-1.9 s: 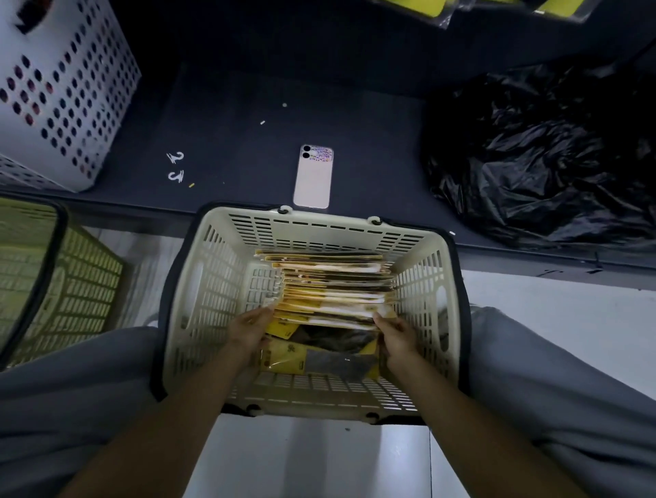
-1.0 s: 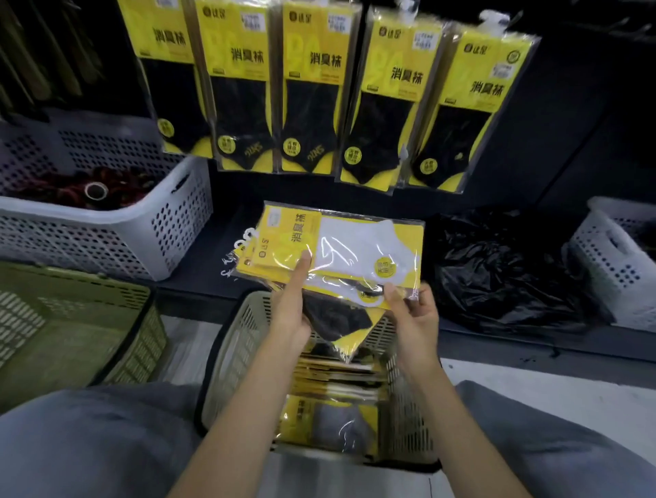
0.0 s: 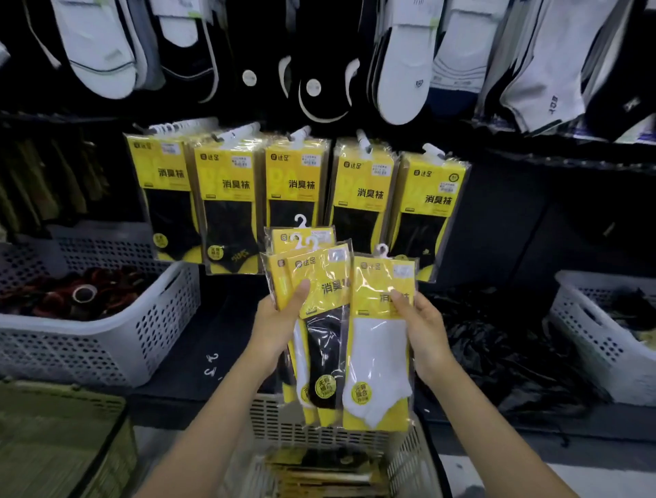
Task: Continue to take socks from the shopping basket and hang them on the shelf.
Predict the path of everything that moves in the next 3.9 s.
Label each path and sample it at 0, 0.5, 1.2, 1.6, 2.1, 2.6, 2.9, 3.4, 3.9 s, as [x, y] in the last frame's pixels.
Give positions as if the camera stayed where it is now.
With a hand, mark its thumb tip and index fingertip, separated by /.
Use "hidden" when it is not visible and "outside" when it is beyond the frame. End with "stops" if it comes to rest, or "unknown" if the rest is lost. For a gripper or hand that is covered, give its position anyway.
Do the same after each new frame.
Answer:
plain white sock pack: [379, 342] [439, 219] [436, 184] [436, 184] [436, 184] [436, 184] hidden hidden hidden
plain black sock pack: [323, 329] [343, 258] [360, 271] [381, 281] [452, 242] [442, 230] [424, 214] [433, 190] [433, 190]
white sock pack with green logo: [299, 344] [305, 282] [320, 288] [333, 291] [334, 267] [340, 262] [351, 262] [362, 264] [390, 287]
black sock pack with yellow logo: [284, 329] [285, 279] [305, 281] [313, 282] [294, 260] [297, 256] [308, 257] [317, 253] [339, 262]
left hand: [308, 279]/[311, 282] [315, 221]/[316, 221] [335, 233]/[337, 233] [344, 231]/[348, 235] [312, 214]/[317, 214] [317, 214]/[321, 213] [330, 207]/[335, 209] [345, 205]/[345, 206] [347, 213]/[355, 234]
right hand: [393, 292]/[387, 286] [456, 196]/[453, 192] [408, 223]/[405, 227] [376, 229]/[382, 223] [481, 202]/[479, 196] [458, 188]/[454, 181] [442, 180]/[450, 189] [429, 202]/[419, 205] [409, 225]/[410, 222]

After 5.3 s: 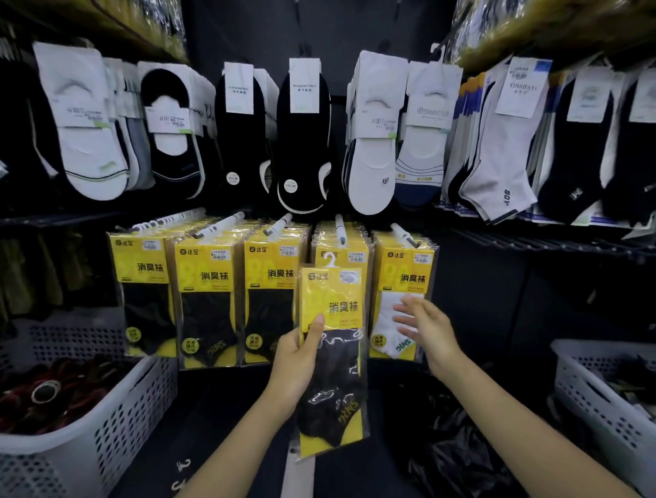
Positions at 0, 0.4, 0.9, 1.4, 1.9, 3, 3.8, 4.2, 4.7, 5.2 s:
black sock pack with yellow logo: [332, 357] [390, 368] [416, 325] [403, 303] [409, 297] [409, 297] [409, 297] [409, 297] [409, 297] hidden
plain black sock pack: hidden hidden hidden hidden hidden outside outside [383, 421] [413, 325] [401, 306]
black sock pack with red logo: hidden hidden hidden hidden hidden hidden [285, 449] [308, 407] [322, 359] [332, 360]
white sock pack with red logo: hidden hidden hidden hidden hidden hidden [268, 419] [273, 370] [284, 325] [294, 322]
left hand: [323, 318]/[310, 353] [380, 329]/[385, 325] [398, 299]/[386, 285] [381, 336]/[370, 324] outside outside [311, 443]/[299, 429] [294, 345]/[299, 347] [307, 298]/[311, 304] [319, 300]/[321, 303]
right hand: [406, 296]/[398, 300] [416, 302]/[410, 299] [433, 265]/[429, 263] [426, 295]/[439, 295] outside outside [334, 421]/[335, 405] [411, 346]/[403, 335] [431, 269]/[427, 264] [421, 277]/[429, 287]

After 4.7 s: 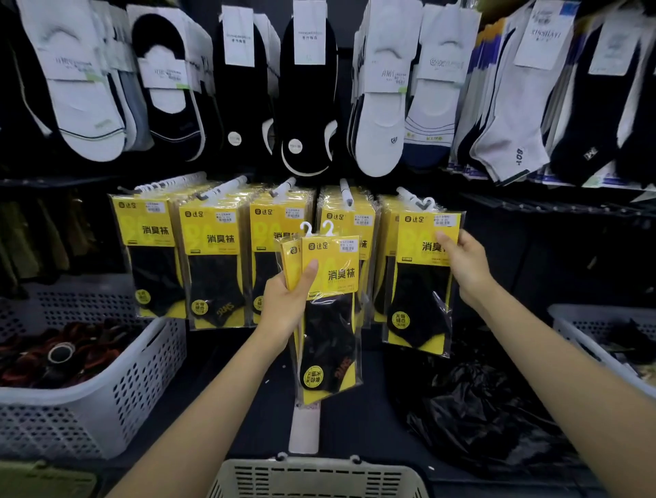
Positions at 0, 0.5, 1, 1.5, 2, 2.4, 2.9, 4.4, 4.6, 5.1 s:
plain black sock pack: [422, 280] [408, 265] [426, 235] [426, 235] [426, 235] hidden hidden hidden hidden hidden
black sock pack with red logo: [330, 316] [340, 317] [358, 333] [409, 320] [423, 282] [409, 270] [423, 244] hidden hidden hidden
white sock pack with red logo: [290, 287] [301, 284] [322, 287] [329, 314] [340, 315] [342, 319] [379, 331] [410, 270] stops
left hand: [315, 259]/[319, 264] [326, 260]/[329, 263] [354, 272]/[351, 274] [317, 256]/[332, 263] [327, 254]/[340, 264] [332, 262]/[344, 269] [380, 271]/[385, 272] [296, 479]/[301, 477] outside outside
right hand: [438, 231]/[434, 226] [426, 240]/[433, 250] [375, 272]/[374, 265] [439, 264]/[430, 257] [438, 225]/[431, 221] [435, 253]/[445, 258] [402, 268]/[394, 268] outside/[367, 473] outside outside

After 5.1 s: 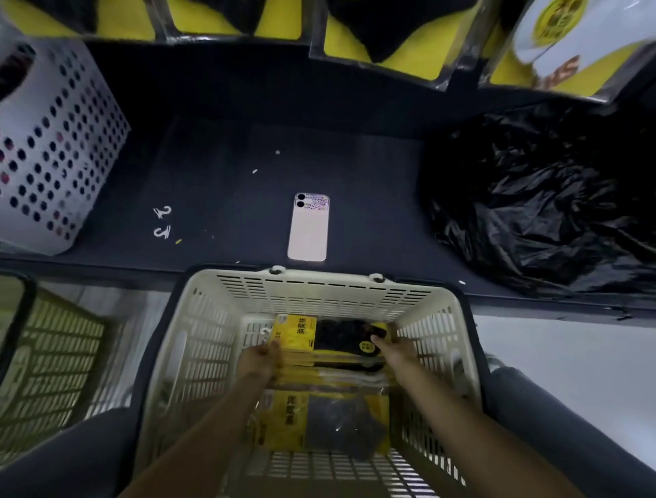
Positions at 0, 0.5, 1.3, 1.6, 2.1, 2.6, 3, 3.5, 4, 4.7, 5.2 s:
black sock pack with small red logo: [330, 337] [315, 367] hidden hidden hidden hidden hidden hidden hidden hidden hidden
black sock pack with orange logo: hidden hidden hidden [354, 91] hidden outside outside [487, 113] outside outside outside
left hand: [277, 337]/[281, 357] [254, 366]/[254, 378] [322, 239]/[320, 227] [494, 176]/[459, 91] unknown
right hand: [370, 334]/[389, 343] [360, 371]/[365, 368] [423, 240]/[454, 174] [619, 78]/[615, 37] unknown

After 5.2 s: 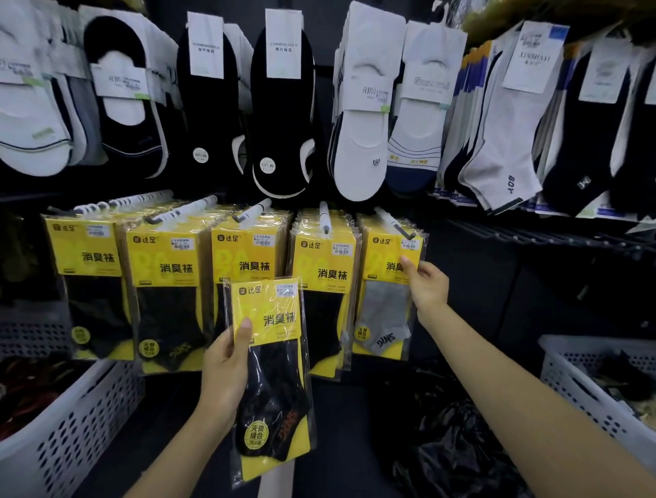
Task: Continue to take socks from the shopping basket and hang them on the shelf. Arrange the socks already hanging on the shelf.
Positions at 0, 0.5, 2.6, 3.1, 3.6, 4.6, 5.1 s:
black sock pack with orange logo: [269, 375] [234, 443] hidden hidden outside outside outside
left hand: [249, 323]/[261, 317] [208, 391]/[227, 395] unknown
right hand: [402, 256]/[402, 262] [379, 358]/[391, 355] outside outside outside outside outside

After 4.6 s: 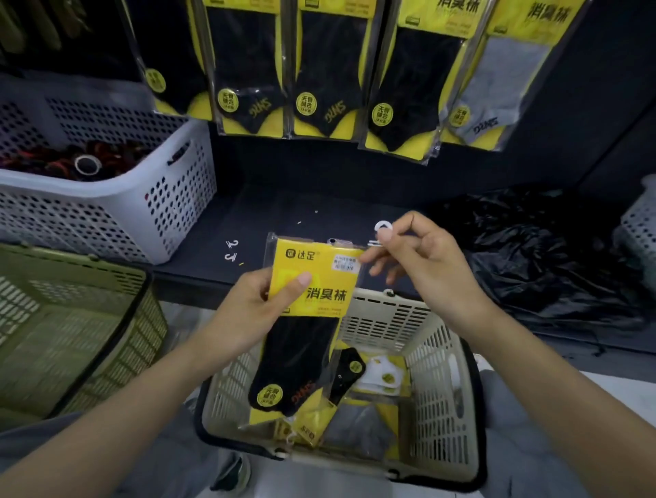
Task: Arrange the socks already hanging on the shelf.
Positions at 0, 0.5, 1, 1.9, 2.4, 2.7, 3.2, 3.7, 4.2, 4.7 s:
black sock pack with orange logo: [302, 329] [314, 339] [318, 339] [500, 139] [497, 102] [491, 138] stops
small white plastic hook: [381, 232] [360, 256] [360, 247] outside outside outside hidden hidden hidden hidden
bunch of yellow sock packs: [351, 375] [351, 375] [351, 375] [351, 375] [351, 375] [351, 375] [351, 375] [334, 381] [353, 372] [350, 370]
left hand: [307, 275]/[321, 275] [327, 289]/[346, 290] [332, 283]/[345, 291] [553, 37]/[514, 39] [522, 47]/[490, 51] [443, 170]/[428, 162] [302, 369]/[293, 363] [312, 398]/[312, 384] [318, 338]/[312, 329] [312, 356]/[308, 368]
right hand: [379, 231]/[386, 247] [358, 257]/[360, 254] [360, 249]/[356, 255] outside outside [507, 142]/[509, 144] [385, 377]/[393, 383] [372, 379]/[383, 382] [389, 363]/[395, 367] [384, 373]/[397, 379]

